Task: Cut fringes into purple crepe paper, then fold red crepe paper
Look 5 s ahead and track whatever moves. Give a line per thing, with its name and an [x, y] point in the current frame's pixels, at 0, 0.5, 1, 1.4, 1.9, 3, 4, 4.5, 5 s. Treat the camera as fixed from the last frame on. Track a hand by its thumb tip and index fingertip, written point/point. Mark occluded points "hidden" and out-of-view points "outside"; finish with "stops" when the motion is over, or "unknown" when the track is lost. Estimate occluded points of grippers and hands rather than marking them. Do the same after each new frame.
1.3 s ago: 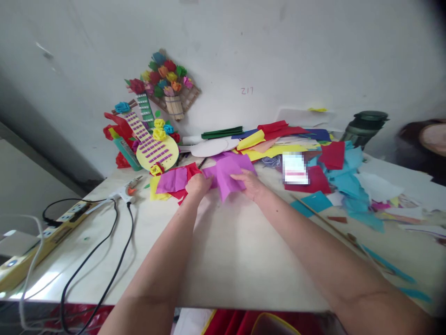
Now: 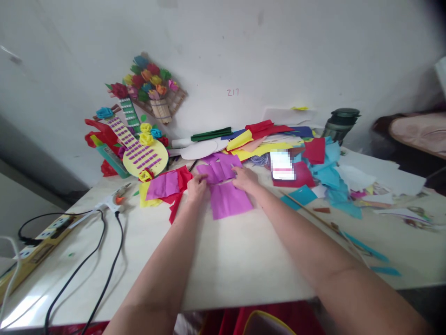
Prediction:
square purple crepe paper sheet: [230, 200] [230, 200] [230, 200] [230, 200] [230, 200] [230, 200] [229, 202] [220, 190] [212, 182]
long purple crepe paper strip: [220, 168] [220, 167] [219, 169] [215, 168] [214, 170] [225, 163] [238, 158] stops
left hand: [204, 182]/[208, 175] [207, 178]/[208, 177] [203, 181]/[205, 174] [202, 182]/[202, 173] [201, 181]/[201, 172] [200, 182]/[200, 169] [198, 183]/[200, 170] [196, 169]/[203, 170] [202, 173]/[203, 178]
right hand: [235, 181]/[232, 169] [243, 168]/[242, 166] [246, 174]/[248, 167] [227, 174]/[232, 170] [230, 173]/[232, 172] [254, 158]/[258, 149] [230, 187]/[231, 187] [225, 173]/[225, 172] [221, 168]/[225, 168]

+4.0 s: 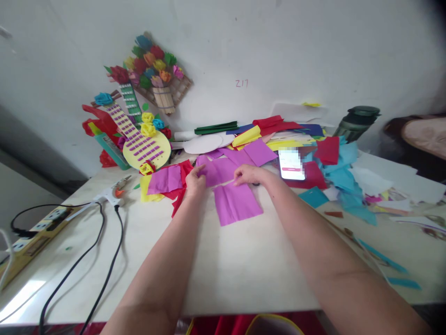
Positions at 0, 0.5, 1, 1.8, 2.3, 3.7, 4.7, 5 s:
square purple crepe paper sheet: [237, 202] [229, 189] [220, 180] [214, 178] [215, 178] [213, 176] stops
left hand: [202, 179]/[204, 165] [200, 164]/[207, 166] [208, 169]/[208, 175] [199, 168]/[198, 174] [204, 174]/[198, 180] [195, 167]/[193, 176] [199, 172]/[197, 180] [200, 174]/[198, 176]
right hand: [236, 185]/[237, 185] [232, 170]/[233, 169] [227, 165]/[231, 165] [228, 171]/[229, 173] [228, 171]/[229, 172] [225, 178]/[224, 175] stops

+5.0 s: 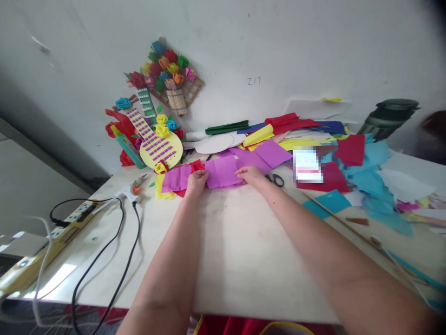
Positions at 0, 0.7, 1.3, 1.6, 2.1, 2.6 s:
left hand: [211, 173]/[209, 176] [211, 171]/[210, 168] [211, 174]/[203, 164] [211, 176]/[203, 164] [208, 177]/[205, 168] [210, 178]/[209, 173]

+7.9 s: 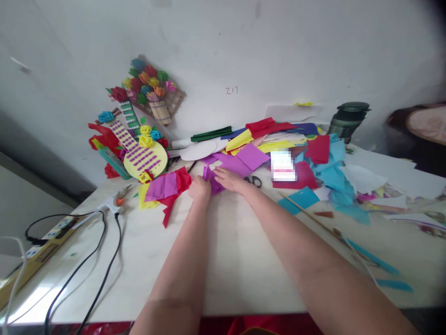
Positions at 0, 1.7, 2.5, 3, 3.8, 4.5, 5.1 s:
black-handled scissors: [253, 181] [250, 183] [256, 183] [254, 181] [231, 177] [231, 178] [237, 178]
right hand: [215, 178]/[213, 170] [248, 183]/[248, 178] [256, 186]/[254, 183] [254, 186]/[254, 183] [226, 176]/[223, 173] [235, 180]/[235, 181] [213, 183]/[208, 175]

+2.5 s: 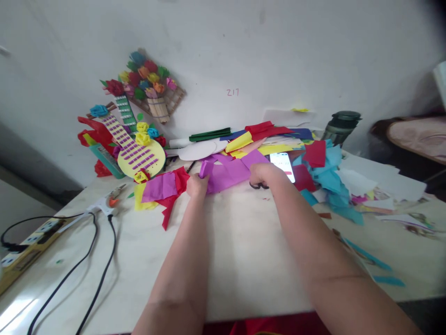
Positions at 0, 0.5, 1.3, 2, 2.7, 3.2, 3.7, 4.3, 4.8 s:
black-handled scissors: [258, 184] [257, 183] [233, 179] [233, 179] [239, 179] stops
right hand: [258, 187]/[256, 185] [256, 187]/[256, 184] [228, 177]/[224, 174] [236, 181]/[235, 182] [213, 184]/[208, 175] [213, 187]/[209, 176] [212, 190]/[209, 179] [212, 189]/[208, 179] [212, 183]/[209, 173]

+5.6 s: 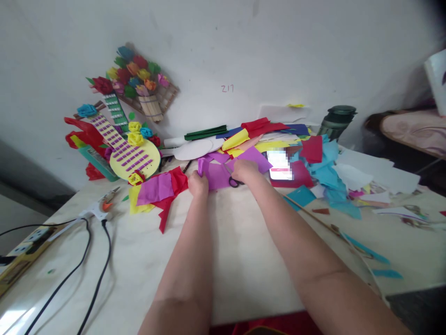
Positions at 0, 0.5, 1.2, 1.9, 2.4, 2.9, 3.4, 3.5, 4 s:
square purple crepe paper sheet: [215, 174] [215, 174] [207, 169] [206, 168] [204, 168] stops
black-handled scissors: [234, 181] [230, 174] [222, 168] [237, 189] [224, 189] [221, 188] stops
left hand: [203, 173]/[202, 174] [205, 172]/[203, 173] [199, 167]/[196, 168] [195, 166]/[192, 167] stops
right hand: [234, 174]/[234, 170] [233, 180]/[231, 174] [215, 167]/[218, 167] [235, 183]/[233, 198] [218, 184]/[218, 192] [214, 183]/[215, 190] stops

